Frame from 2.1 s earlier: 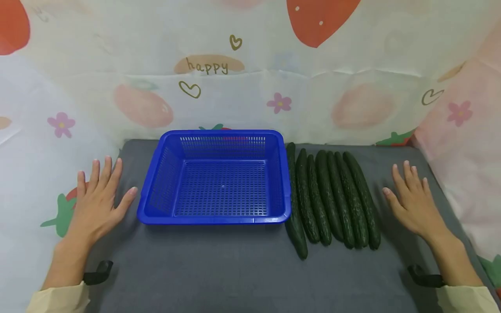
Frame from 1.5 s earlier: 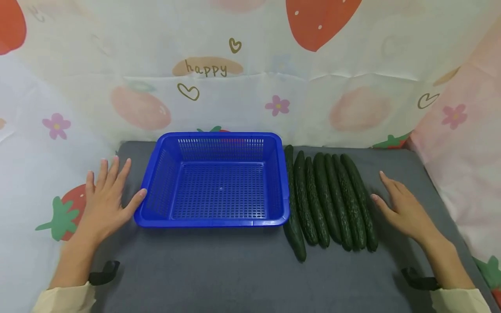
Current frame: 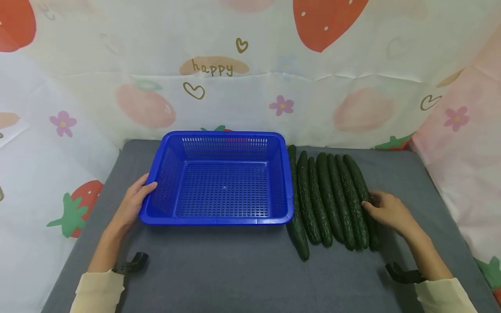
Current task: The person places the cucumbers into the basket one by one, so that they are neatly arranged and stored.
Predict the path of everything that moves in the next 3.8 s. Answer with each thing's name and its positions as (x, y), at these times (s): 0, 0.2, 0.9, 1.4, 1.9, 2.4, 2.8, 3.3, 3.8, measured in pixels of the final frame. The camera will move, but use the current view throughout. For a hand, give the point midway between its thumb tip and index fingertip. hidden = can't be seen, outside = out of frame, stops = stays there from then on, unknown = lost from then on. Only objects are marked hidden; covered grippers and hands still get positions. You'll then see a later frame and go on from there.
dark green cucumber: (366, 201) (365, 201) (365, 202) (367, 204) (367, 203) (367, 195) (361, 184) (331, 173) (311, 171)
right hand: (354, 194) (355, 196) (355, 195) (356, 196) (357, 195) (355, 191) (350, 184) (327, 181) (309, 180)

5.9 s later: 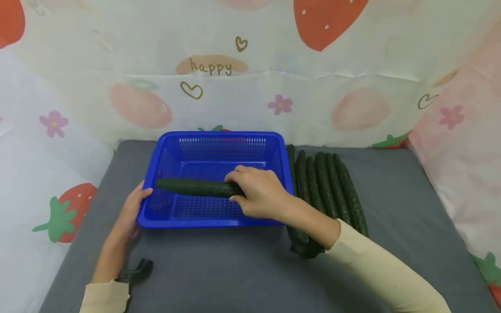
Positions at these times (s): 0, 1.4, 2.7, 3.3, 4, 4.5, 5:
dark green cucumber: (217, 189) (223, 214) stops
right hand: (224, 191) (255, 180) (310, 182) (329, 187) (341, 196) (344, 201) (344, 201)

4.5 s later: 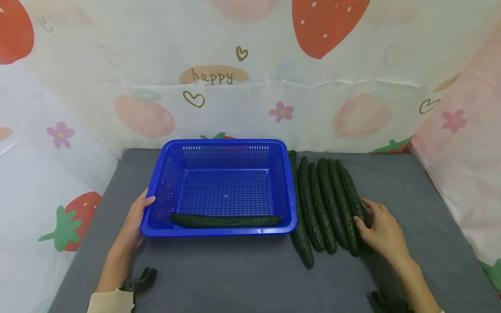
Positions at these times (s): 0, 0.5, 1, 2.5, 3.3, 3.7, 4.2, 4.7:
bumpy dark green cucumber: (355, 204) (356, 204) (365, 205) (369, 199) (349, 185) (329, 180) (306, 178) (293, 175)
right hand: (348, 206) (348, 206) (354, 208) (356, 197) (339, 188) (322, 184) (301, 182) (288, 180)

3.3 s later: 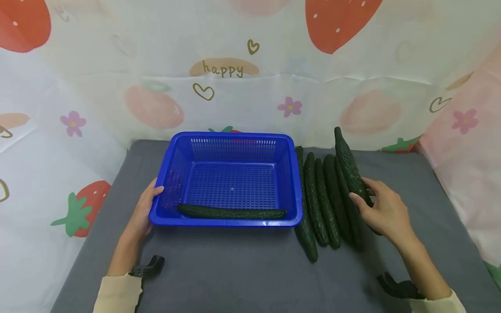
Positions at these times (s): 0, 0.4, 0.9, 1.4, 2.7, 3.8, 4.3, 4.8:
bumpy dark green cucumber: (355, 182) (336, 176) (313, 174) (300, 170) (247, 171) (233, 181) (228, 190) (226, 200)
right hand: (345, 185) (328, 180) (308, 178) (295, 175) (250, 176) (237, 182) (232, 186) (247, 185)

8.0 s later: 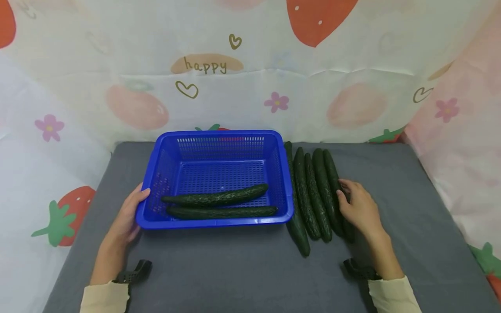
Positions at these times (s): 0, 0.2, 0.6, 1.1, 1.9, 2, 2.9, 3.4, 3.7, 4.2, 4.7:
slender dark green cucumber: (339, 195) (339, 195) (338, 194) (340, 194) (340, 194) (341, 195) (344, 200) (343, 201) (345, 198) (343, 189) (342, 184)
right hand: (328, 184) (329, 185) (329, 191) (331, 194) (331, 195) (332, 195) (334, 195) (334, 197) (335, 194) (333, 187) (333, 184)

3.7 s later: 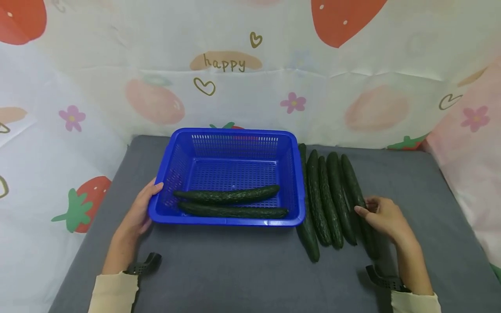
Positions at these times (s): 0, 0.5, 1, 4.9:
slender dark green cucumber: (360, 205) (358, 195) (357, 190) (230, 165)
right hand: (348, 200) (347, 192) (347, 189) (243, 168)

